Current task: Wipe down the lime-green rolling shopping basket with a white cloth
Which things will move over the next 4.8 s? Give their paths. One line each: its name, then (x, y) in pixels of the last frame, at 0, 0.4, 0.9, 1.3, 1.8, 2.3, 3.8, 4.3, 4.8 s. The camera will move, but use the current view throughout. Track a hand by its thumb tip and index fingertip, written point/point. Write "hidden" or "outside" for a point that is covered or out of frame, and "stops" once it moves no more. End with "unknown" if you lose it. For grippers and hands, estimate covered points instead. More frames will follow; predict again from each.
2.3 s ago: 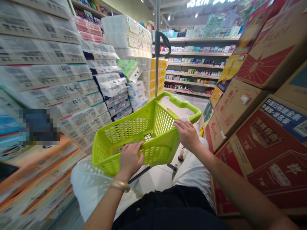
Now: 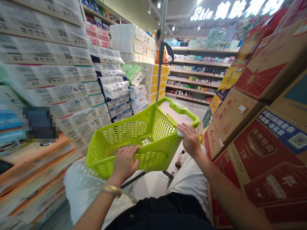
white cloth: (180, 130) (187, 127) (178, 132) (170, 138) (182, 129) (190, 124) (168, 137) (174, 132) (187, 126)
right hand: (184, 134)/(175, 128) (191, 130)/(182, 124) (184, 134)/(174, 129) (177, 139)/(167, 134) (186, 133)/(176, 126) (192, 129)/(183, 123) (175, 139)/(165, 133) (179, 136)/(170, 130) (190, 130)/(182, 123)

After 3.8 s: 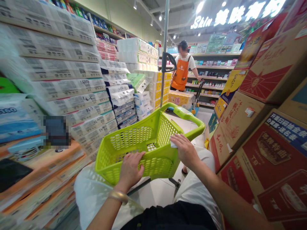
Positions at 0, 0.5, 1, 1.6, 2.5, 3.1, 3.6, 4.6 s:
white cloth: (173, 142) (179, 137) (192, 131) (184, 134) (190, 131) (192, 131) (188, 131) (193, 129)
right hand: (180, 144)/(170, 139) (184, 141)/(174, 135) (195, 135)/(186, 128) (189, 138)/(180, 132) (195, 136)/(185, 130) (194, 136)/(185, 128) (191, 136)/(183, 129) (195, 134)/(186, 127)

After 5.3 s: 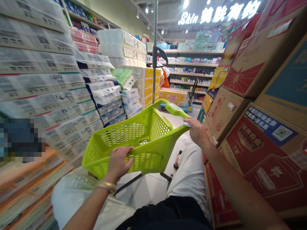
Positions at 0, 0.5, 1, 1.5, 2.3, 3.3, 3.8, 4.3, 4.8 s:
lime-green rolling shopping basket: (136, 139) (140, 135) (140, 136) (145, 132) (149, 129) (145, 130) (139, 132) stops
white cloth: (187, 123) (186, 128) (185, 129) (184, 129) (184, 129) (178, 132) (174, 131) stops
left hand: (131, 157)/(133, 149) (128, 145)/(130, 144) (126, 144)/(130, 143) (128, 140)/(131, 139) (171, 141)/(173, 132) (163, 143)/(164, 136) (159, 145)/(161, 137) (156, 147)/(159, 139) (155, 148)/(158, 140)
right hand: (190, 127)/(182, 122) (188, 129)/(180, 125) (187, 131)/(179, 127) (187, 130)/(179, 126) (185, 132)/(177, 126) (180, 135)/(172, 129) (176, 135)/(168, 129) stops

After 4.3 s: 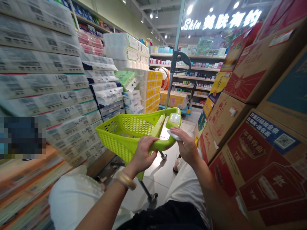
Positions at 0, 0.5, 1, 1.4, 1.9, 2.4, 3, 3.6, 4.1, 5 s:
white cloth: (174, 135) (173, 136) (170, 139) (165, 144) (167, 142) (161, 150) (178, 133) (147, 134) (148, 135) (160, 139)
left hand: (156, 149)/(159, 142) (156, 151)/(159, 143) (155, 152)/(158, 144) (155, 153)/(157, 146) (154, 153)/(155, 147) (153, 152)/(152, 149) (131, 145)/(131, 154) (141, 142)/(136, 147) (141, 149)/(136, 148) (139, 150)/(134, 148)
right hand: (176, 138)/(168, 132) (175, 140)/(169, 133) (173, 142)/(165, 136) (169, 147)/(161, 141) (171, 146)/(162, 140) (164, 153)/(155, 146) (178, 136)/(171, 129) (150, 136)/(142, 132) (149, 136)/(143, 132) (162, 144)/(152, 136)

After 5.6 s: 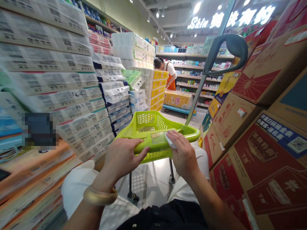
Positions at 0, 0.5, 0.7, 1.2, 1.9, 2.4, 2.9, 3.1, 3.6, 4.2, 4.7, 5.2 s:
white cloth: (170, 139) (175, 146) (157, 152) (172, 149) (159, 143) (155, 136) (155, 133) (163, 132) (168, 137) (155, 148) (163, 141) (163, 141)
left hand: (148, 148)/(142, 145) (147, 145)/(142, 145) (147, 146)/(141, 145) (146, 145)/(141, 147) (143, 144)/(140, 147) (142, 145)/(140, 148) stops
right hand: (172, 145)/(162, 135) (178, 151)/(170, 139) (164, 158)/(154, 146) (178, 155)/(169, 145) (167, 147)/(156, 140) (158, 138)/(150, 134) (158, 134)/(151, 133) (163, 134)/(155, 132) (170, 142)/(160, 135) (164, 152)/(151, 143) (169, 148)/(158, 139) (169, 148)/(158, 138)

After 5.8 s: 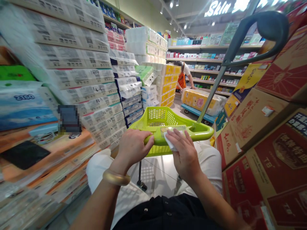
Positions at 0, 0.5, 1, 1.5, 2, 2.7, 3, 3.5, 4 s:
lime-green rolling shopping basket: (162, 130) (162, 131) (160, 132) (153, 132) (145, 131) (145, 131) (144, 132) stops
white cloth: (169, 139) (171, 137) (173, 136) (151, 141) (149, 140) (149, 138) (150, 136) (150, 133) (148, 128)
left hand: (153, 137)/(150, 139) (152, 137)/(148, 140) (146, 138)/(142, 140) (137, 138)/(134, 141) (131, 138)/(127, 139) (129, 137)/(126, 140) (130, 137)/(125, 140) (126, 136)/(122, 144) (124, 136)/(119, 147)
right hand: (178, 146)/(167, 135) (177, 144)/(167, 134) (179, 142)/(168, 132) (159, 145)/(147, 137) (157, 144)/(145, 135) (157, 143)/(145, 134) (156, 141)/(144, 133) (153, 137)/(143, 131) (150, 130)/(143, 127)

